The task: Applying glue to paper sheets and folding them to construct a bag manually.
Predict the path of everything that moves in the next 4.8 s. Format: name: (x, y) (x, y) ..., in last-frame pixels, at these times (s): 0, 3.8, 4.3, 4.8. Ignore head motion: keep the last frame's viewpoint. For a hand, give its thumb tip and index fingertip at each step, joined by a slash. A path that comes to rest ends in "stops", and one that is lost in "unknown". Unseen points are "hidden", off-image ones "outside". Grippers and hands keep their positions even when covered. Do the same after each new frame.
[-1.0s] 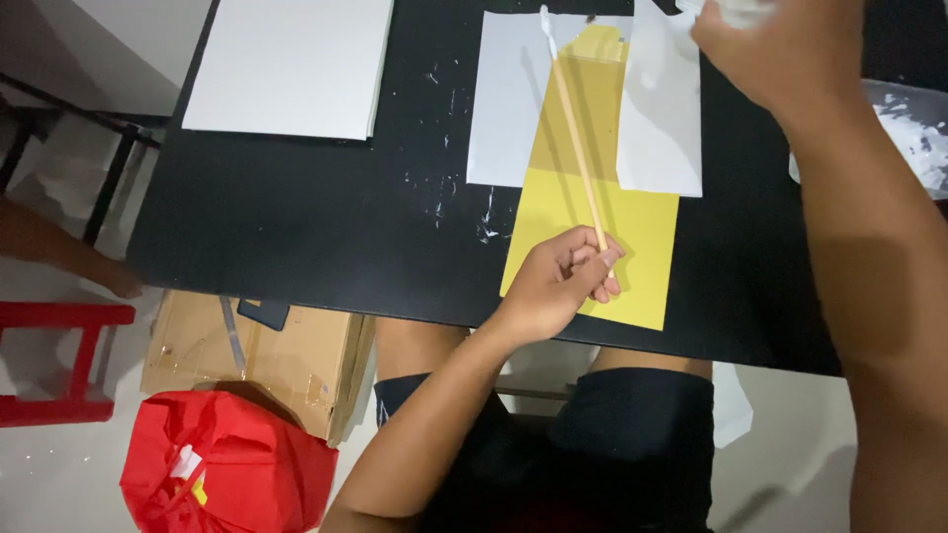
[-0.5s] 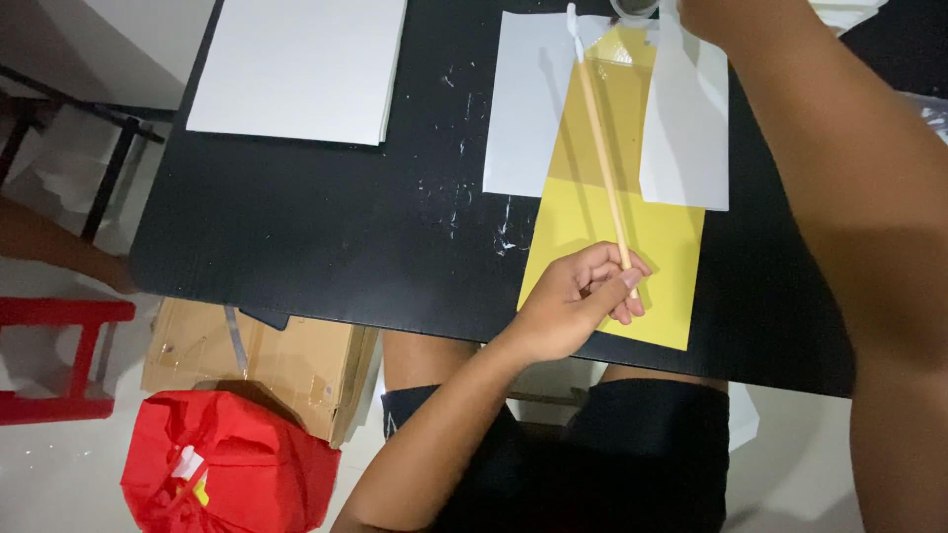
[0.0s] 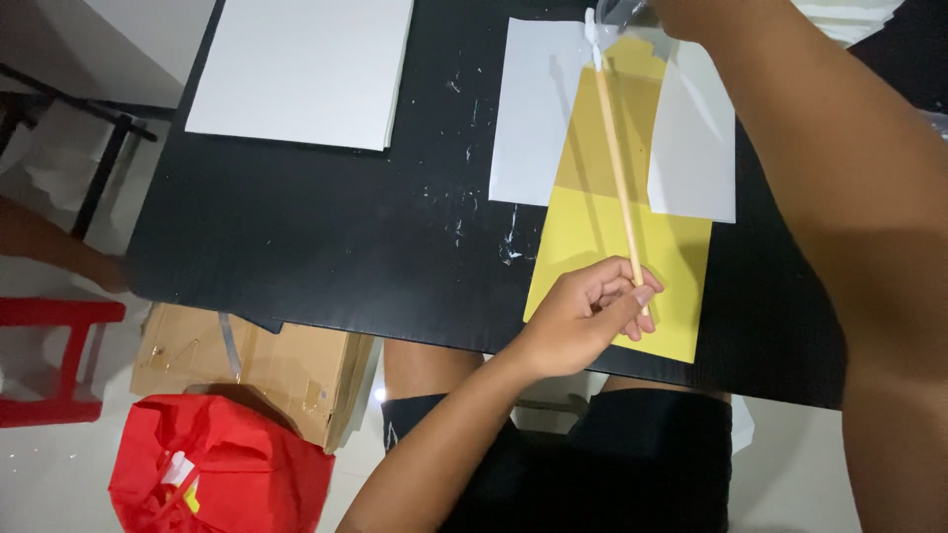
wooden glue brush: (618, 163) (606, 152) (604, 152) (591, 147)
clear plastic cup: (622, 10) hidden (452, 2) (452, 2)
left hand: (644, 295)/(659, 292) (637, 280)/(641, 280) (634, 279)/(636, 289) (634, 277)/(641, 280)

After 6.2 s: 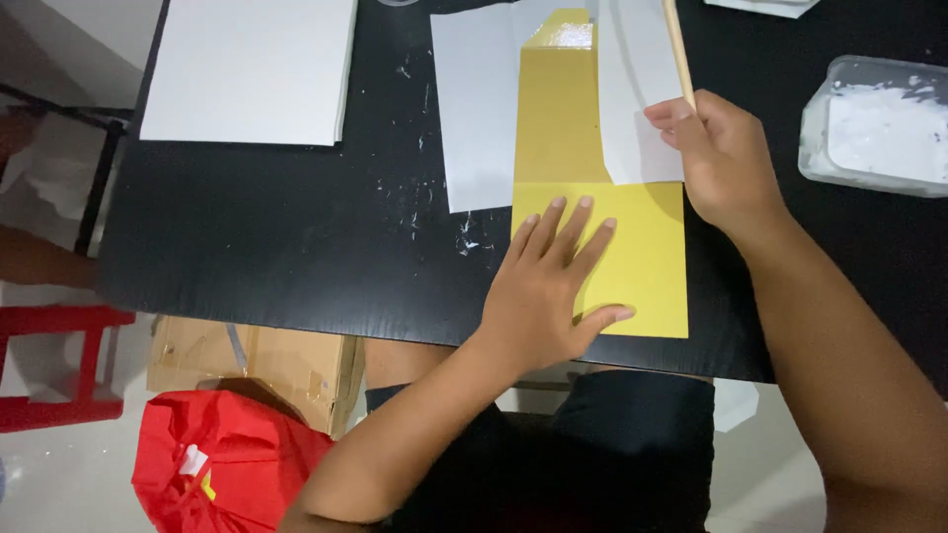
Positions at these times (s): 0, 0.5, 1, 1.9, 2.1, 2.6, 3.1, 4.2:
wooden glue brush: (675, 37) (695, 42) (678, 46) (644, 45) (646, 43) (628, 46) (664, 42) (728, 44)
yellow cardboard template: (595, 184) (610, 192) (610, 198) (610, 200) (611, 199) (610, 198) (614, 198) (623, 203)
white paper sheet with folded flap: (563, 98) (593, 99) (590, 102) (586, 99) (586, 99) (582, 100) (587, 101) (593, 105)
left hand: (629, 310)/(612, 226) (616, 328)/(616, 240) (638, 330)/(622, 241) (643, 329)/(626, 241) (643, 328)/(626, 241) (625, 296)/(605, 234) (639, 262)/(614, 204) (662, 308)/(613, 190)
right hand: (678, 104)/(651, 116) (644, 142)/(667, 99) (627, 156)/(657, 105) (616, 155)/(638, 107) (615, 154)/(637, 109) (602, 153)/(624, 114) (617, 145)/(646, 103) (665, 141)/(714, 103)

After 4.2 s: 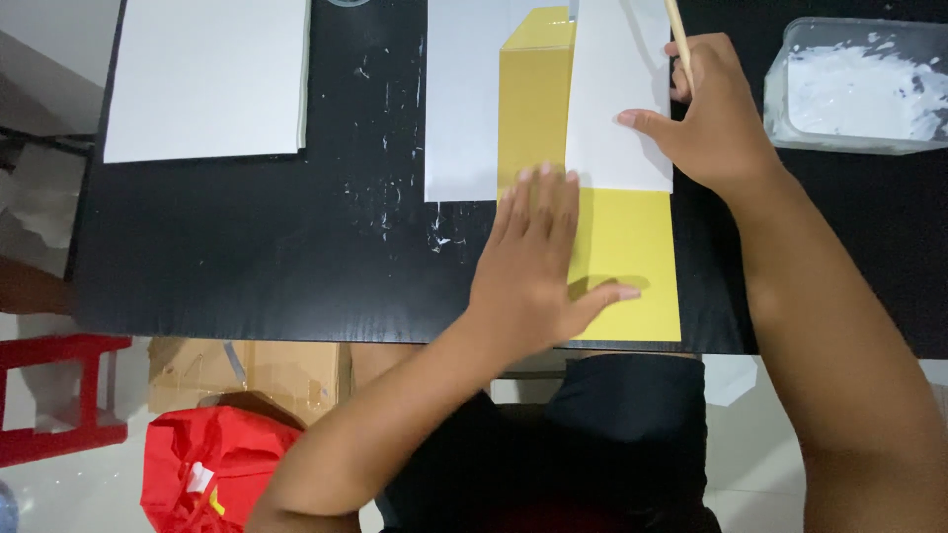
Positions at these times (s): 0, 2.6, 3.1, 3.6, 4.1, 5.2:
wooden glue brush: (674, 18) hidden (934, 149) stops
yellow cardboard template: (584, 188) (569, 217) stops
white paper sheet with folded flap: (548, 92) (530, 115) stops
left hand: (631, 290)/(571, 175) (572, 310)/(529, 216) (591, 236)/(574, 158) (499, 175)/(516, 112) (544, 169)/(533, 109) (624, 190)/(617, 123)

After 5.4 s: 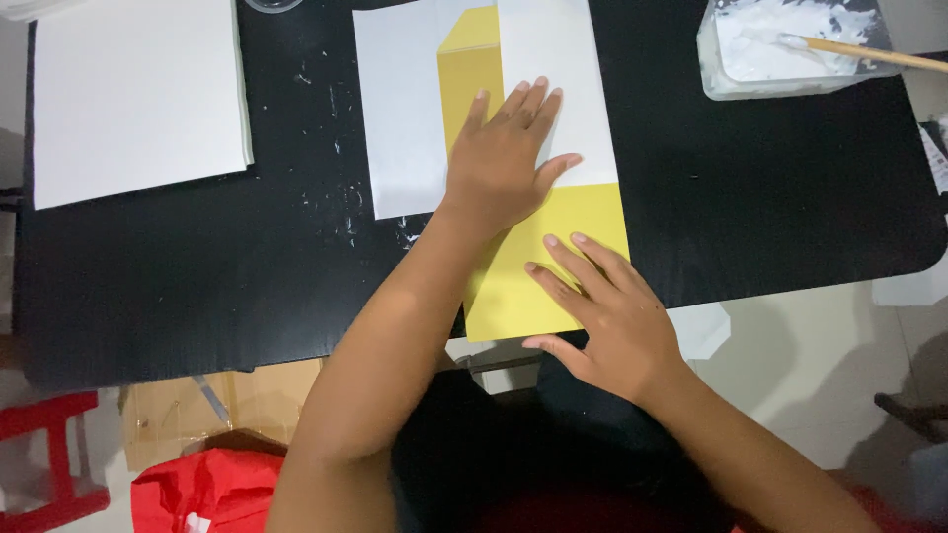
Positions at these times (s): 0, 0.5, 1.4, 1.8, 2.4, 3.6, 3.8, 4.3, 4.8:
yellow cardboard template: (536, 192) (536, 192) (536, 192) (536, 192) (544, 203) (540, 203) (542, 212) stops
white paper sheet with folded flap: (486, 99) (485, 98) (499, 100) (496, 103) (494, 111) (496, 112) (498, 114) (491, 111) (490, 114)
left hand: (578, 156)/(559, 93) (576, 156)/(557, 94) (633, 130)/(639, 58) (629, 122)/(624, 51) (638, 115)/(620, 42) (643, 100)/(633, 26) (638, 167)/(646, 96) (623, 166)/(621, 99) (623, 171)/(604, 96)
right hand: (527, 342)/(529, 269) (585, 255)/(609, 186) (556, 352)/(576, 273) (559, 350)/(576, 276) (615, 331)/(578, 295) (621, 334)/(591, 303) (619, 336)/(589, 302) (609, 341)/(585, 298) (656, 215)/(641, 177)

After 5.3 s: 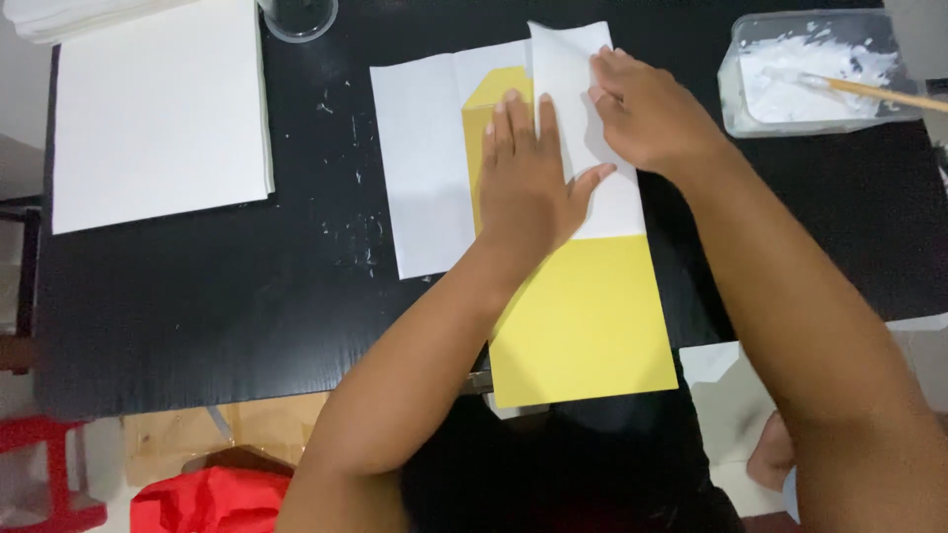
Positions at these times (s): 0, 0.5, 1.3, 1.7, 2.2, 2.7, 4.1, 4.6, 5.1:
left hand: (608, 170)/(545, 103) (586, 180)/(548, 98) (588, 188)/(544, 111) (588, 185)/(538, 113) (609, 191)/(558, 116) (595, 191)/(546, 112) (570, 361)/(616, 305) (593, 370)/(619, 313) (598, 388)/(628, 321)
right hand: (597, 92)/(594, 68) (566, 126)/(553, 80) (562, 99)/(550, 55) (571, 114)/(584, 55) (574, 115)/(591, 54) (566, 111)/(573, 58) (565, 122)/(573, 79) (555, 132)/(550, 75) (549, 129)/(551, 85)

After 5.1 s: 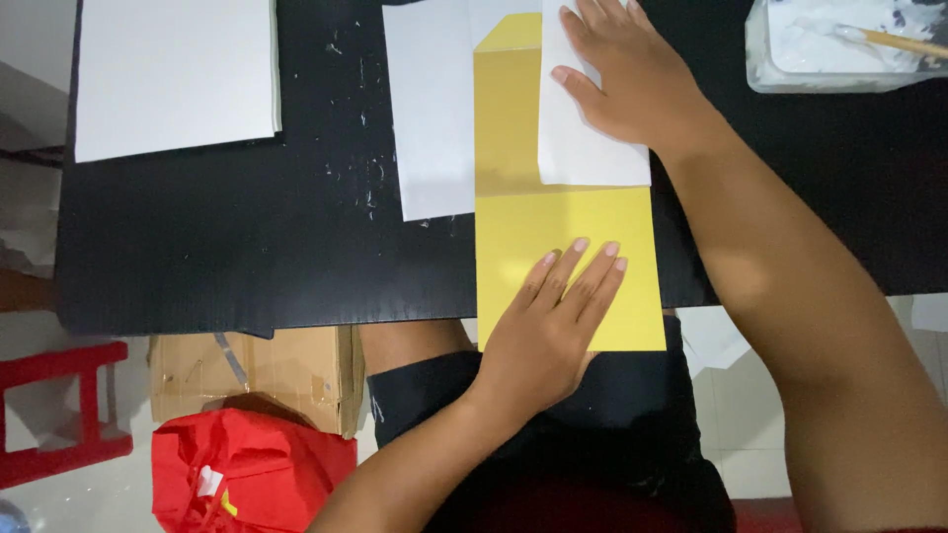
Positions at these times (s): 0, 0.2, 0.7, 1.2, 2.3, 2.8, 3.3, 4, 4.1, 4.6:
left hand: (589, 337)/(621, 265) (593, 336)/(625, 262) (592, 326)/(626, 257) (624, 345)/(637, 266) (556, 90)/(528, 40) (560, 97)/(551, 37) (465, 61)/outside (462, 57)/(471, 3) (470, 44)/outside (667, 78)/(659, 5)
right hand: (558, 68)/(564, 22) (557, 78)/(562, 20) (555, 83)/(560, 22) (544, 89)/(548, 26) (559, 89)/(554, 27) (590, 50)/outside (540, 368)/(560, 255) (612, 327)/(579, 288) stops

